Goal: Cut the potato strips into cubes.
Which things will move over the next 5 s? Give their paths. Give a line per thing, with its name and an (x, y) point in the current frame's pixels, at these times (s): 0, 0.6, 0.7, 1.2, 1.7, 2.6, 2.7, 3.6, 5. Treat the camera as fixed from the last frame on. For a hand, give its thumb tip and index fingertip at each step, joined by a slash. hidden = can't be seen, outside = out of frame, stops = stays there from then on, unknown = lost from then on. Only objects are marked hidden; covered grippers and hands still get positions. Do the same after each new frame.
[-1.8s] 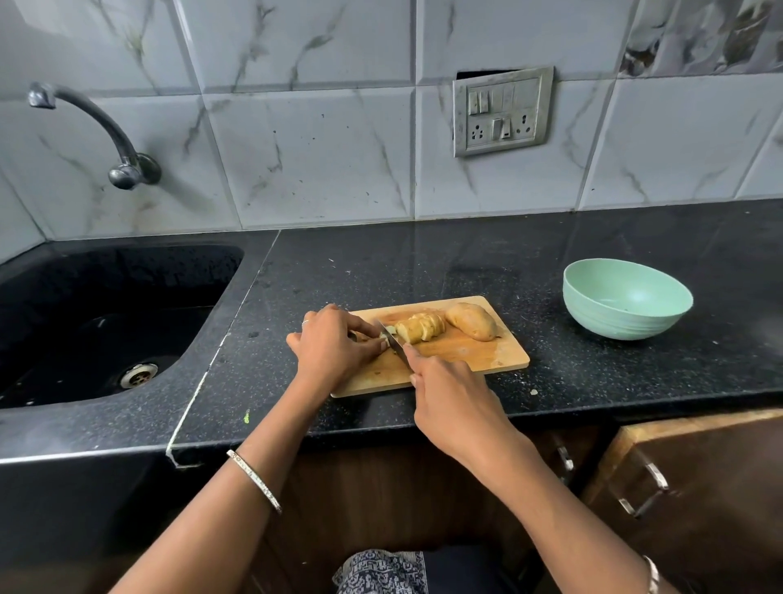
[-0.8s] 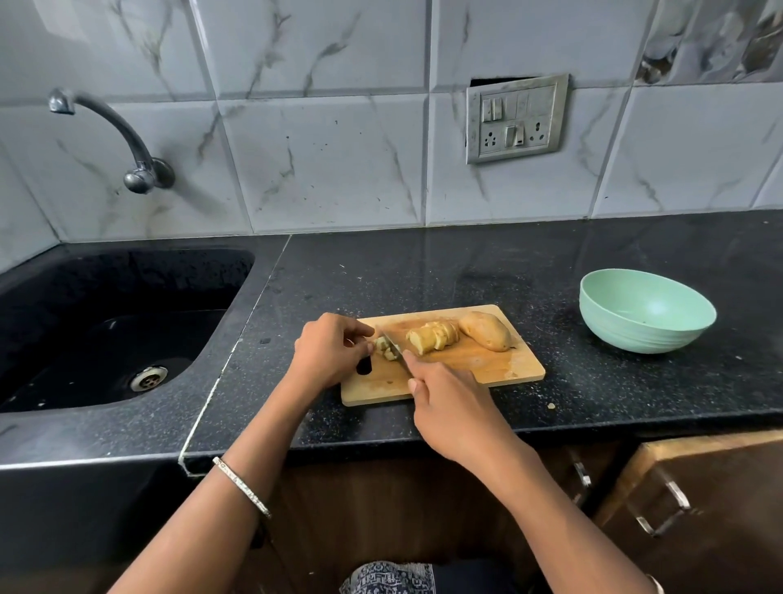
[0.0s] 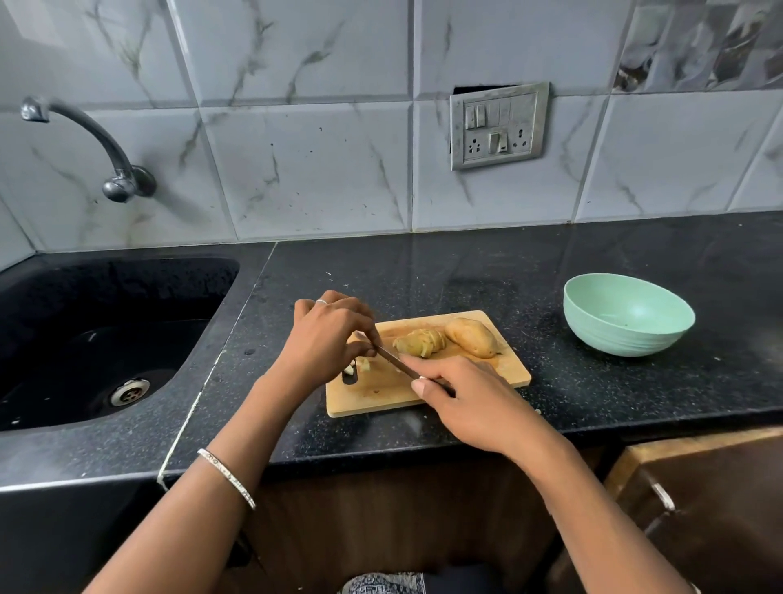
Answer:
small kitchen knife: (396, 363) (440, 335) (436, 339) (426, 345) (420, 344) (407, 353) (412, 347) (400, 352) (400, 347)
bunch of potato strips: (407, 345) (409, 345) (408, 346) (406, 346) (395, 350) stops
left hand: (377, 346)/(380, 340) (417, 349)/(400, 322) (418, 351)/(403, 327) (415, 349)/(397, 337) (403, 353)/(381, 336) (399, 354)/(382, 332) stops
right hand: (413, 375)/(393, 345) (459, 356)/(447, 331) (455, 360)/(443, 334) (446, 371)/(436, 345) (439, 370)/(431, 344) (423, 374)/(417, 343) (428, 371)/(424, 341) (413, 374)/(413, 342) (415, 365)/(412, 338)

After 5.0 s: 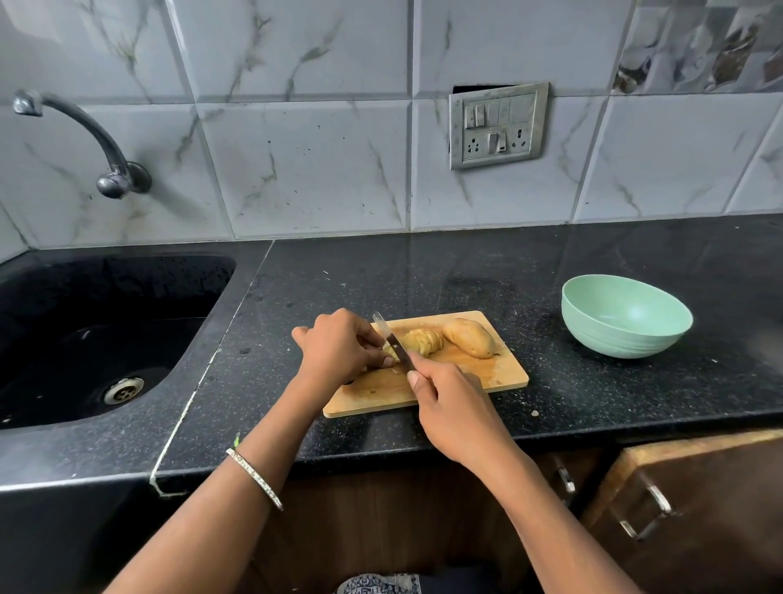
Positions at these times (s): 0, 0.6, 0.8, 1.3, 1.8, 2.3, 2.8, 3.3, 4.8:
small kitchen knife: (398, 348) (395, 350) (398, 358) (392, 350) (392, 355) (389, 352) (394, 364) (404, 357) (405, 361)
bunch of potato strips: (389, 353) (387, 353) (388, 354) (381, 353) (384, 353) (389, 349) (388, 351) (386, 351) (409, 346)
left hand: (395, 348)/(381, 334) (396, 349)/(383, 339) (393, 347)/(383, 337) (386, 352)/(374, 336) (384, 347)/(380, 339) (384, 345)/(381, 341) (383, 343)/(375, 346) (373, 338)/(374, 337) (362, 330)/(368, 327)
right hand: (413, 366)/(409, 338) (406, 366)/(401, 348) (407, 378)/(404, 356) (411, 372)/(406, 344) (408, 377)/(407, 341) (402, 370)/(396, 353) (414, 385)/(405, 359) (422, 380)/(418, 355) (423, 380)/(409, 364)

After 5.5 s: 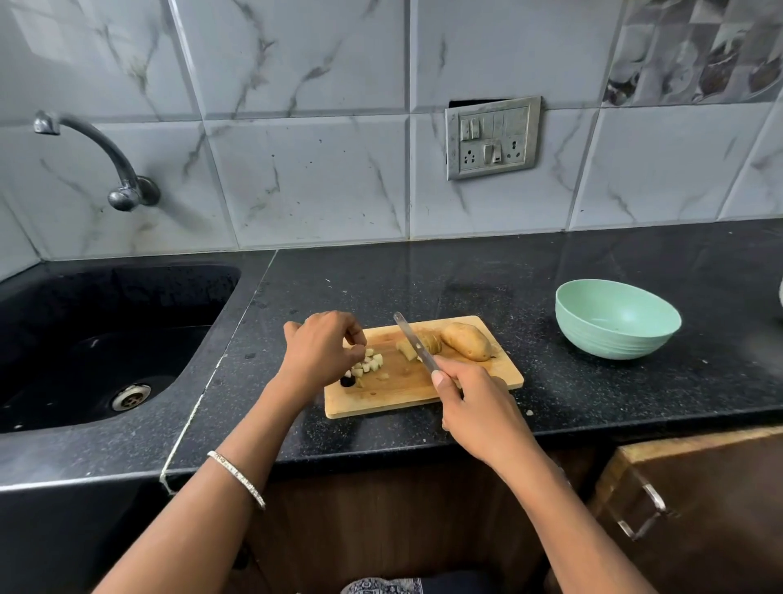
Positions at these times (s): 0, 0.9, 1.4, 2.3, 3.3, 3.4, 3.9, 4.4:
small kitchen knife: (420, 347) (429, 342) (435, 341) (417, 356) (406, 356) (406, 356) (397, 355) (400, 351)
bunch of potato strips: (407, 349) (407, 346) (411, 346) (400, 351) (394, 353) (393, 353) (391, 354) (386, 354)
left hand: (358, 340)/(360, 341) (415, 341)/(404, 324) (417, 343)/(408, 331) (401, 352)/(388, 329) (398, 351)/(387, 337) (396, 351)/(387, 338) (396, 352)/(388, 339) (394, 353)/(378, 331)
right hand: (436, 368)/(423, 351) (447, 364)/(438, 351) (453, 366)/(444, 350) (435, 378)/(429, 383) (420, 372)/(408, 368) (419, 372)/(410, 364) (410, 375)/(407, 381) (416, 373)/(410, 360)

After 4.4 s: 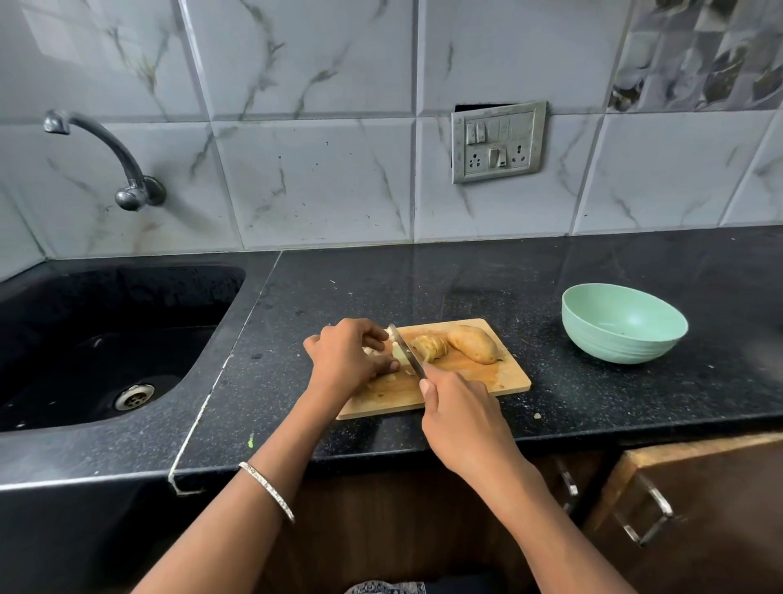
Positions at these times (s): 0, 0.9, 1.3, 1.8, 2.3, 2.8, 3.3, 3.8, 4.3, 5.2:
small kitchen knife: (409, 353) (401, 355) (401, 357) (425, 352) (401, 370) (414, 366) (409, 366) (455, 342) (457, 342) (434, 360)
bunch of potato strips: (400, 355) (402, 352) (406, 353) (425, 351) (425, 351) (425, 351) (425, 351) (425, 351) (448, 339) (432, 347)
left hand: (401, 355)/(386, 333) (398, 351)/(390, 344) (399, 351)/(390, 344) (382, 339)/(380, 336) (365, 338)/(378, 325) (384, 356)/(377, 352) (370, 338)/(383, 331) (424, 339)/(411, 325) (438, 347)/(420, 332) (417, 356)/(404, 333)
right hand: (425, 376)/(418, 362) (416, 378)/(413, 357) (411, 380)/(408, 378) (445, 372)/(437, 379) (418, 386)/(405, 385) (428, 385)/(420, 385) (435, 378)/(414, 360) (477, 362)/(465, 339) (476, 363)/(465, 344) (450, 379)/(443, 376)

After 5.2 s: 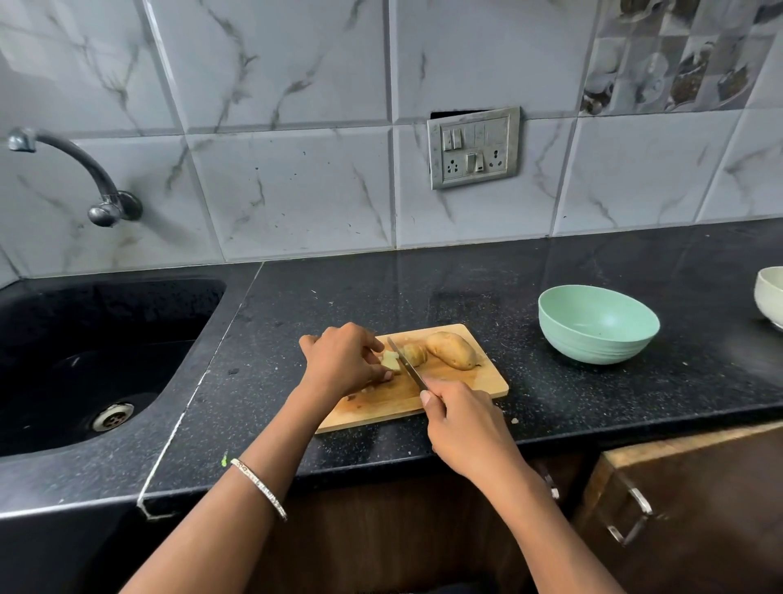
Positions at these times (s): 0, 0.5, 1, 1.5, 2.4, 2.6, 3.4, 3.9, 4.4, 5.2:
small kitchen knife: (410, 369) (406, 359) (396, 363) (402, 377) (399, 362) (406, 356) (401, 359) (402, 361) (396, 368) (392, 369)
bunch of potato strips: (390, 360) (388, 362) (384, 361) (387, 371) (380, 370) stops
left hand: (394, 364)/(381, 342) (394, 363)/(379, 339) (395, 369)/(384, 348) (392, 369)/(381, 350) (395, 368)/(380, 345) (395, 370)/(383, 347) (385, 360)/(381, 356) (389, 355)/(386, 355) (387, 367)/(380, 349) (390, 370)/(384, 363)
right hand: (425, 387)/(420, 384) (423, 379)/(417, 360) (408, 380)/(407, 403) (414, 398)/(414, 415) (417, 382)/(406, 382) (424, 376)/(410, 371) (423, 380)/(411, 376) (420, 383)/(410, 377) (412, 389)/(405, 374) (402, 386)/(400, 389)

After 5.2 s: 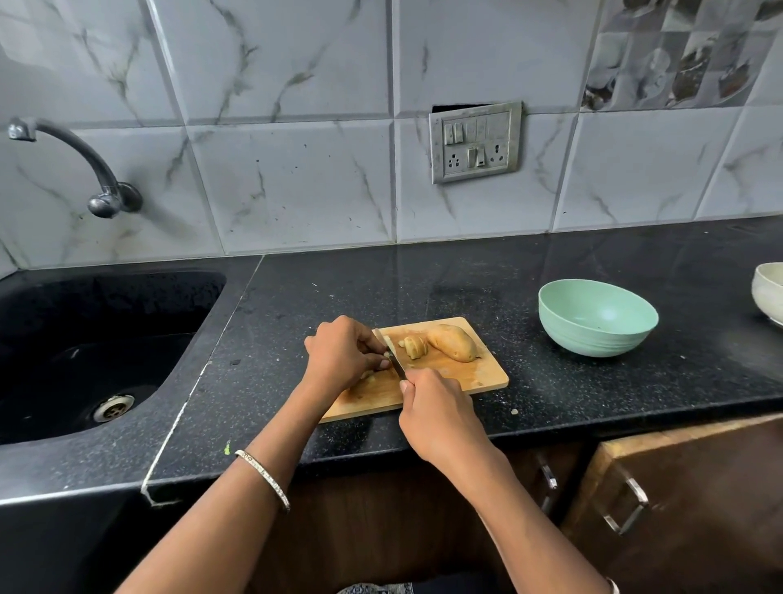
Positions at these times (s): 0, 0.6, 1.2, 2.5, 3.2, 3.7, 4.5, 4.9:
small kitchen knife: (394, 360) (397, 366) (406, 361) (446, 335) (436, 340) (434, 341) (432, 347) (430, 348)
bunch of potato strips: (387, 356) (385, 356) (401, 350) (401, 350) (424, 335) (428, 335) stops
left hand: (391, 361)/(385, 354) (377, 350)/(371, 341) (362, 332)/(374, 324) (408, 335)/(396, 321) (423, 344)/(410, 325) (425, 339)/(409, 328) (415, 347)/(401, 338) (419, 346)/(407, 329)
right hand: (404, 377)/(401, 379) (419, 385)/(416, 406) (421, 382)/(425, 403) (467, 354)/(459, 334) (455, 360)/(446, 343) (454, 363)/(445, 345) (450, 366)/(440, 350) (448, 366)/(437, 353)

